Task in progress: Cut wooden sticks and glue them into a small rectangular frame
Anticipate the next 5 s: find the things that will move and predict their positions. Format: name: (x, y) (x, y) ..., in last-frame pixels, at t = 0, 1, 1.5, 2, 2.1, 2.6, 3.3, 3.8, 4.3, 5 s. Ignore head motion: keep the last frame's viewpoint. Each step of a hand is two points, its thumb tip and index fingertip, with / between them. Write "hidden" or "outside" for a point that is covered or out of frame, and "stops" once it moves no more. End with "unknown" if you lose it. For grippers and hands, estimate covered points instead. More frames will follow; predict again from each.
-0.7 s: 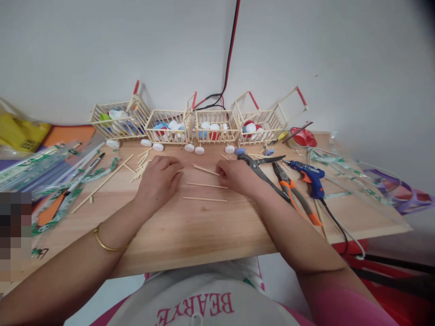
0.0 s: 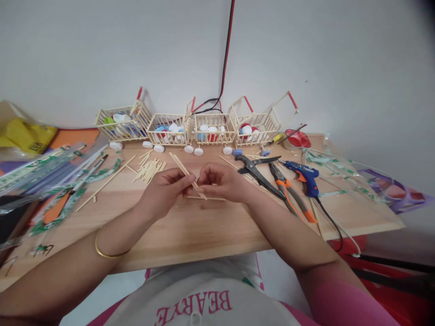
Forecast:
pair of wooden sticks: (188, 177) (139, 195) (132, 202) stops
left hand: (195, 178)/(194, 181) (133, 204)/(132, 206) (182, 187)/(182, 192) (187, 181)/(187, 185) (188, 181)/(187, 184) (182, 185)/(183, 189) (186, 193)/(186, 196) stops
right hand: (200, 193)/(205, 185) (217, 174)/(221, 173) (222, 179)/(220, 181) (222, 185)/(221, 187) (221, 184)/(221, 186) (230, 181)/(228, 183) (228, 196)/(229, 199) (229, 198)/(230, 201) (230, 191)/(228, 195) (241, 173)/(238, 174)

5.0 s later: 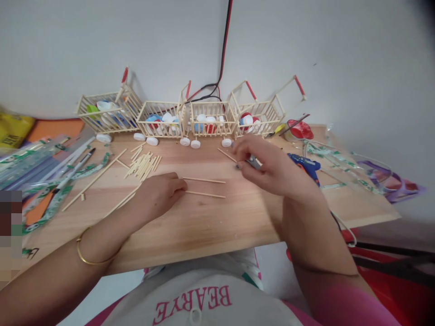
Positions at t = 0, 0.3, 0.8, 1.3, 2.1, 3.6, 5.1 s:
right hand: (242, 167)/(239, 169) (297, 234)/(298, 239) (240, 202)/(241, 204) (228, 198)/(228, 201) (229, 184)/(228, 185) (232, 197)/(230, 199) (228, 196)/(228, 199)

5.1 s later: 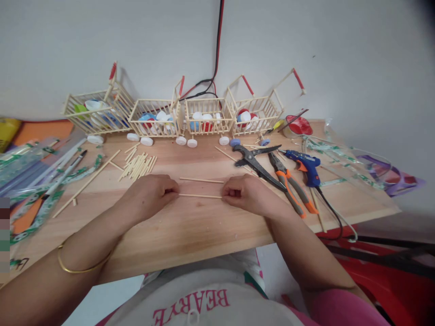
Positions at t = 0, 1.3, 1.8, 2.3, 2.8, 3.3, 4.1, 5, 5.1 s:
right hand: (228, 197)/(227, 200) (226, 200)/(227, 200) (224, 201)/(228, 200) (224, 202)/(227, 200) (225, 204)/(227, 200) (223, 200)/(225, 198) (222, 186)/(223, 183) stops

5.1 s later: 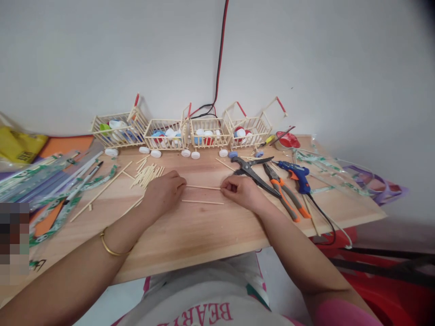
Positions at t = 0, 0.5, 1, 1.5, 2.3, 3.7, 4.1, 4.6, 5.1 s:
left hand: (184, 184)/(185, 187) (180, 195)/(180, 197) (181, 199)/(182, 203) (182, 198)/(183, 204) (170, 170)/(169, 176) (177, 179)/(179, 166) (175, 177)/(178, 169) stops
right hand: (225, 191)/(223, 192) (225, 204)/(228, 203) (225, 204)/(227, 205) (224, 205)/(226, 206) (233, 176)/(248, 188) (238, 148)/(235, 151) (233, 131)/(231, 132) (232, 134)/(231, 137) (231, 139)/(229, 137)

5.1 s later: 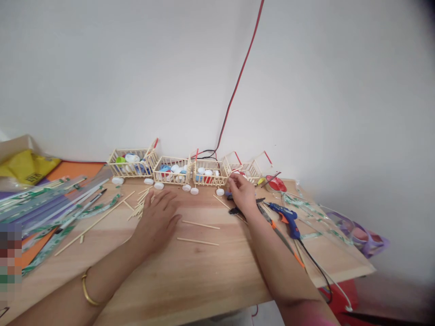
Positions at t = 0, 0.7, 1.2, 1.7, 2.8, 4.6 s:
long wooden stick: (95, 223) (95, 223) (95, 223) (95, 223) (95, 223) (107, 202)
left hand: (177, 213)/(180, 205) (177, 213)/(180, 205) (177, 213)/(182, 206) (176, 213)/(181, 205) (158, 188)/(160, 181) (117, 201)/(118, 199)
right hand: (230, 180)/(228, 178) (229, 183)/(228, 178) (229, 182)/(228, 176) (229, 181)/(228, 176) (243, 195)/(240, 196) (226, 210)/(223, 211)

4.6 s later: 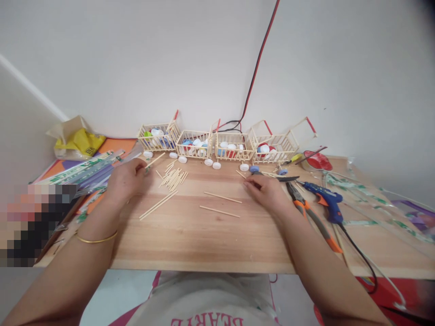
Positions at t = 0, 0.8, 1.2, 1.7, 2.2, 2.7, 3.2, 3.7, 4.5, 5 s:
long wooden stick: (139, 171) (147, 181) (185, 179) (232, 204) (223, 188) (219, 189) (221, 189) (224, 186) (228, 198) (228, 201)
orange and gray pliers: (302, 207) (302, 207) (302, 207) (302, 207) (302, 207) (302, 207) (332, 216) (328, 215) (272, 241) (257, 240)
left hand: (146, 170)/(147, 169) (155, 177)/(154, 177) (185, 182)/(185, 178) (239, 199)/(238, 199) (226, 188)/(225, 193) (224, 186)/(223, 188) (226, 189)/(225, 189) (228, 190)/(227, 189) (231, 198)/(233, 202) (232, 199)/(232, 205)
right hand: (248, 184)/(244, 186) (248, 184)/(245, 185) (248, 181)/(244, 183) (246, 186)/(241, 187) (256, 179)/(252, 182) (329, 193)/(325, 198) (309, 224)/(311, 211) (309, 226)/(317, 220) (277, 258)/(258, 223) (268, 253)/(255, 217)

